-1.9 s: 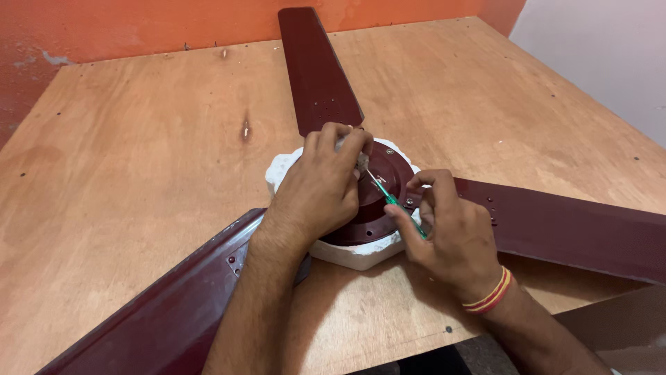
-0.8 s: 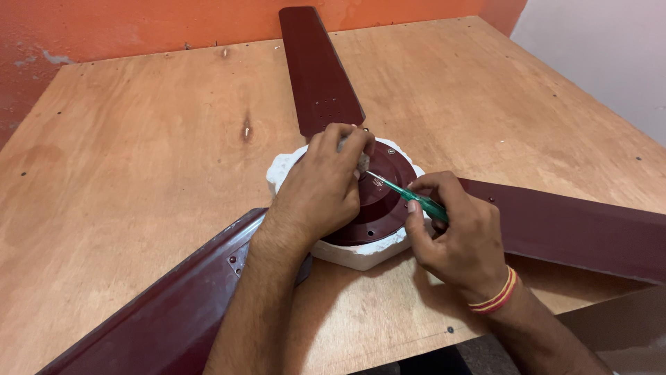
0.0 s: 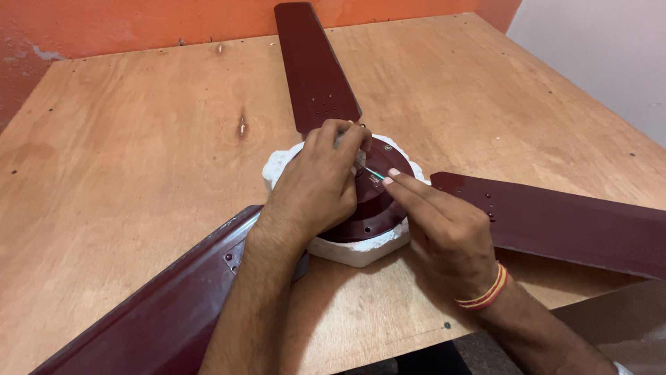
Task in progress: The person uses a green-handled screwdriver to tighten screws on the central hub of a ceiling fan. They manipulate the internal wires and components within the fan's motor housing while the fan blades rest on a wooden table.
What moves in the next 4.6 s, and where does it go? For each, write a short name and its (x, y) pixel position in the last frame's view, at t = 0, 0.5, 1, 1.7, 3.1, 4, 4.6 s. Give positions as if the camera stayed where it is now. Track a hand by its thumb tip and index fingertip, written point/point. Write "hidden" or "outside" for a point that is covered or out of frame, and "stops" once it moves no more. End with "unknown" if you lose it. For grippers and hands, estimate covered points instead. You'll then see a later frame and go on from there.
green-handled screwdriver: (381, 178) (395, 200) (406, 187) (404, 188) (415, 186) (399, 177) (385, 177)
right hand: (409, 205)/(389, 179) (382, 204)/(382, 179) (401, 191)/(398, 172) (397, 197)/(393, 173) (398, 176)/(396, 171) (400, 187)/(394, 160) (395, 207)/(389, 180)

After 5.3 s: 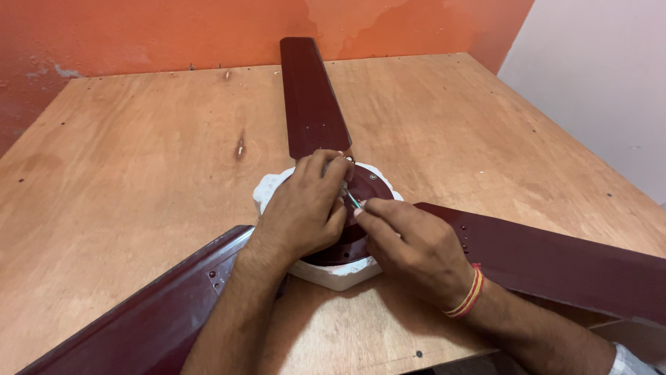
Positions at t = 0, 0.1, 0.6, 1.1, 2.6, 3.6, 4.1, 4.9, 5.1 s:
green-handled screwdriver: (359, 206) (358, 209) (362, 211) (373, 219) hidden (377, 237) (378, 242) (380, 235) (378, 235)
fan shaft with white capacitor, connector and wires: (343, 187) (344, 186) (344, 185) (345, 186) (333, 177) (341, 193) (339, 181) (345, 188) (344, 184)
left hand: (338, 199)/(346, 161) (337, 202)/(346, 166) (338, 203)/(343, 161) (338, 202)/(346, 158) (375, 213)/(364, 212) (348, 222)/(331, 178) (296, 166)/(304, 157) (332, 209)/(324, 171) (336, 208)/(321, 185)
right hand: (372, 237)/(363, 211) (370, 238)/(356, 219) (379, 230)/(368, 221) (362, 226)/(376, 212) (383, 242)/(380, 213) (384, 268)/(397, 261) (386, 263)/(396, 259) (386, 258)/(404, 255) (384, 256)/(406, 253)

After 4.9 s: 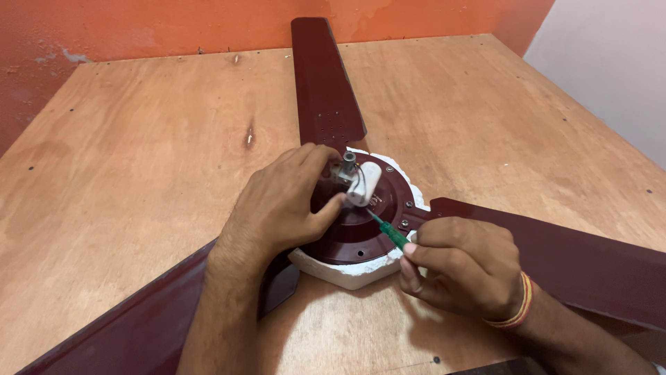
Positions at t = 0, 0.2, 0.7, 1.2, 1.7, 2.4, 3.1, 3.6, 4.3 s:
green-handled screwdriver: (390, 231) (388, 231) (387, 213) (382, 212) (368, 229) (370, 225) (370, 223) (370, 222) (366, 216)
left hand: (340, 202)/(332, 161) (344, 201)/(328, 177) (343, 186)/(338, 177) (325, 183)/(325, 165) (341, 194)/(330, 168) (337, 189)/(332, 164) stops
right hand: (397, 256)/(416, 253) (394, 253)/(418, 251) (403, 228)/(423, 222) (389, 238)/(412, 237) (380, 268)/(388, 256) (380, 264)/(389, 255) (381, 262)/(386, 250) (385, 267)/(381, 248) (385, 266)/(384, 243)

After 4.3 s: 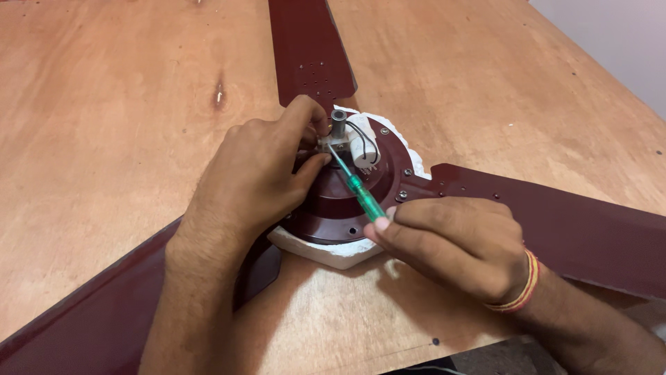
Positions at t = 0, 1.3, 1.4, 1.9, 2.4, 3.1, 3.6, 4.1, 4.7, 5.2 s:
green-handled screwdriver: (361, 193) (359, 188) (354, 192) (357, 182) (388, 181) (406, 158) (402, 162) (399, 178) (389, 173) (386, 173)
left hand: (325, 156)/(319, 127) (330, 159)/(320, 128) (331, 159)/(323, 127) (328, 157)/(321, 125) (338, 160)/(322, 125) (346, 166)/(332, 133) (350, 161)/(328, 120) (344, 162)/(349, 109) stops
right hand: (384, 252)/(383, 226) (377, 240)/(363, 220) (374, 249)/(359, 229) (376, 236)/(361, 212) (393, 202)/(411, 191) (409, 167)/(414, 143) (409, 175)/(408, 147) (412, 188)/(412, 173) (403, 193)/(401, 171) (401, 192)/(397, 169)

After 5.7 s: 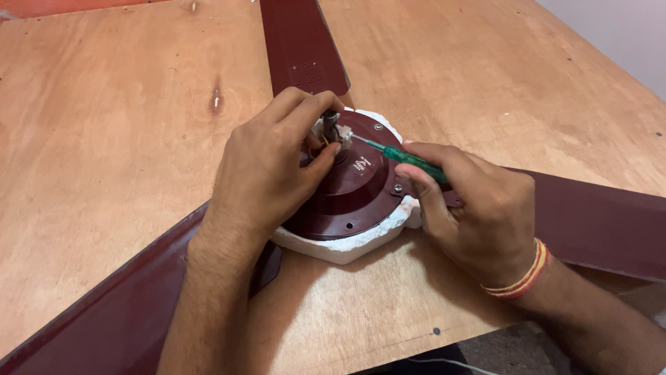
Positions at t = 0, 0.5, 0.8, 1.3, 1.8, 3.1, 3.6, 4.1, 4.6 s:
green-handled screwdriver: (402, 157) (403, 158) (398, 176) (378, 199) (359, 178) (385, 189) (403, 195) (421, 193) (458, 197)
left hand: (337, 150)/(336, 103) (330, 141)/(335, 99) (319, 151)/(347, 115) (333, 153)/(344, 137) (328, 149)/(349, 132) (321, 145)/(344, 95) (319, 139)/(340, 91) (337, 132)/(342, 118) (340, 131)/(341, 124)
right hand: (397, 171)/(404, 151) (402, 176)/(408, 154) (400, 195)/(395, 163) (381, 214)/(366, 178) (390, 225)/(363, 184) (370, 195)/(379, 167) (391, 187)/(378, 136) (405, 185)/(387, 140) (436, 169)/(392, 127)

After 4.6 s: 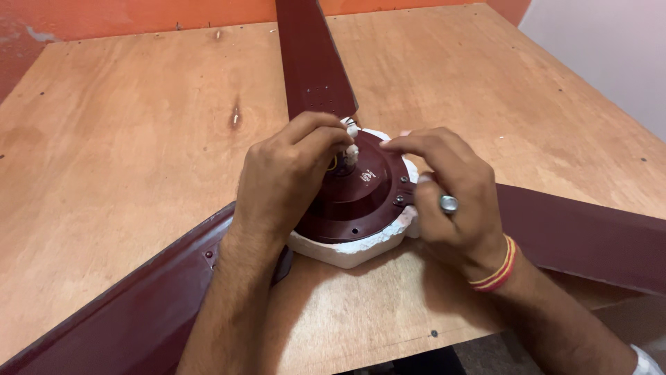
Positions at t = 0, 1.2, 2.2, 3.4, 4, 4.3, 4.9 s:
green-handled screwdriver: (444, 200) (377, 166) (383, 162) (382, 168) (385, 163) (385, 162) (383, 157)
left hand: (344, 144)/(345, 137) (343, 148)/(342, 137) (342, 141)/(342, 134) (344, 147)/(341, 135) (340, 141)/(330, 118) (343, 147)/(327, 117) (344, 147)/(327, 123)
right hand: (425, 176)/(388, 139) (354, 146)/(362, 135) (357, 146)/(356, 136) (357, 155)/(360, 138) (350, 155)/(352, 128) (351, 156)/(347, 128) (353, 144)/(352, 133)

